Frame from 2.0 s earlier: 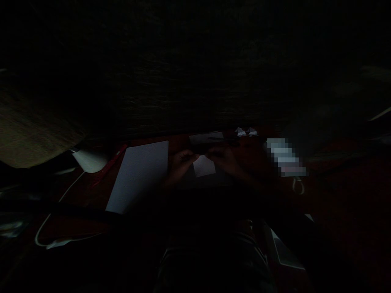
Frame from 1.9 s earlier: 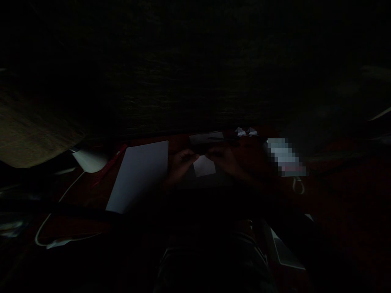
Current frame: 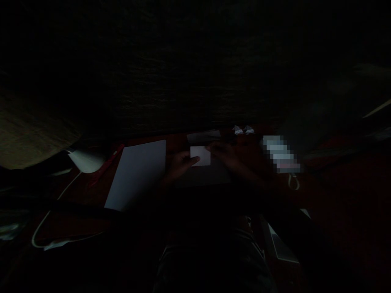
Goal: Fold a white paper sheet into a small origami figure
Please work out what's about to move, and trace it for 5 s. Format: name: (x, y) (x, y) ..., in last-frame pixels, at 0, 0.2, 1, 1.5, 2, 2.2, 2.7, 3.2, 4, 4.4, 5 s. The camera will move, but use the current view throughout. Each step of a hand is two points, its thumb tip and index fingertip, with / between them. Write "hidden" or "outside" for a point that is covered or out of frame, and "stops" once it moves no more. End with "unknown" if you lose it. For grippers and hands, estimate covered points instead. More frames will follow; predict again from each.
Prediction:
small folded white paper: (200, 155) (196, 151) (200, 151) (199, 155) (200, 153) (200, 153) (198, 147) (200, 147) (199, 153) (201, 151) (196, 153)
left hand: (202, 157)/(197, 157) (198, 154)/(194, 153) (196, 151)/(192, 153) (193, 149)/(190, 151) (197, 153)/(193, 157) (197, 153)/(194, 157) (192, 148)/(187, 149) (187, 145)/(188, 149) (189, 147)/(188, 152) (196, 152)/(192, 150) (196, 151)/(193, 156)
right hand: (203, 147)/(208, 152) (200, 154)/(207, 157) (205, 147)/(207, 150) (202, 151)/(206, 152) (203, 154)/(205, 153) (205, 153)/(207, 154) (202, 150)/(206, 151) (208, 148)/(210, 150) (201, 154)/(203, 149) (205, 147)/(209, 153) (206, 156)/(203, 156)

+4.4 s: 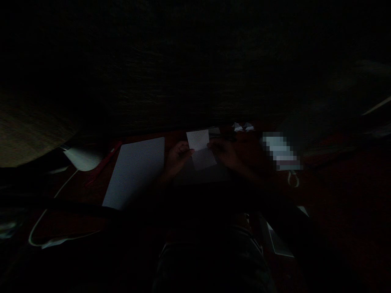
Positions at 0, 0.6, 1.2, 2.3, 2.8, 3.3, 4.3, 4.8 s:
small folded white paper: (200, 149) (195, 151) (199, 153) (201, 155) (198, 155) stops
left hand: (195, 150)/(191, 147) (195, 149)/(192, 153) (198, 155)/(196, 153) (197, 163)/(197, 158) (197, 164)/(196, 154) (198, 163)/(195, 152) (197, 164)/(197, 152) (198, 164)/(198, 151)
right hand: (204, 144)/(208, 151) (205, 153)/(202, 153) (207, 153)/(202, 151) (209, 155)/(203, 156) (207, 160)/(199, 161) stops

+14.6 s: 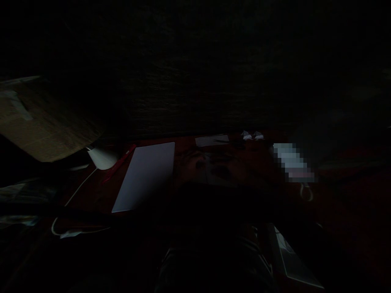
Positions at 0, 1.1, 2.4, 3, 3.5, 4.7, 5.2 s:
left hand: (204, 165)/(205, 162) (205, 165)/(207, 161) (207, 168)/(209, 163) (206, 167)/(210, 161) (206, 168)/(214, 163) (205, 168)/(208, 156) (205, 166)/(204, 153)
right hand: (214, 173)/(209, 168) (215, 171)/(209, 168) (215, 169)/(209, 166) (222, 168)/(218, 167) (225, 167)/(221, 167) (223, 168)/(221, 169) (221, 168)/(218, 167)

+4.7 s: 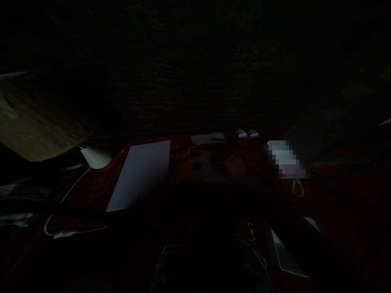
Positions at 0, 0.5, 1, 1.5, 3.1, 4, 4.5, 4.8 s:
small folded white paper: (209, 162) (208, 162) (210, 164) (208, 165) (210, 162) (216, 165) (217, 165) (216, 169)
left hand: (201, 166)/(204, 154) (201, 164)/(200, 151) (202, 166)/(208, 161) (201, 166)/(206, 163) (199, 162)/(198, 155) (197, 150)/(194, 154) (192, 146)/(193, 153) (205, 160)/(204, 160)
right hand: (218, 166)/(217, 167) (216, 166)/(214, 165) (215, 165)/(210, 165) (212, 166)/(205, 161) unknown

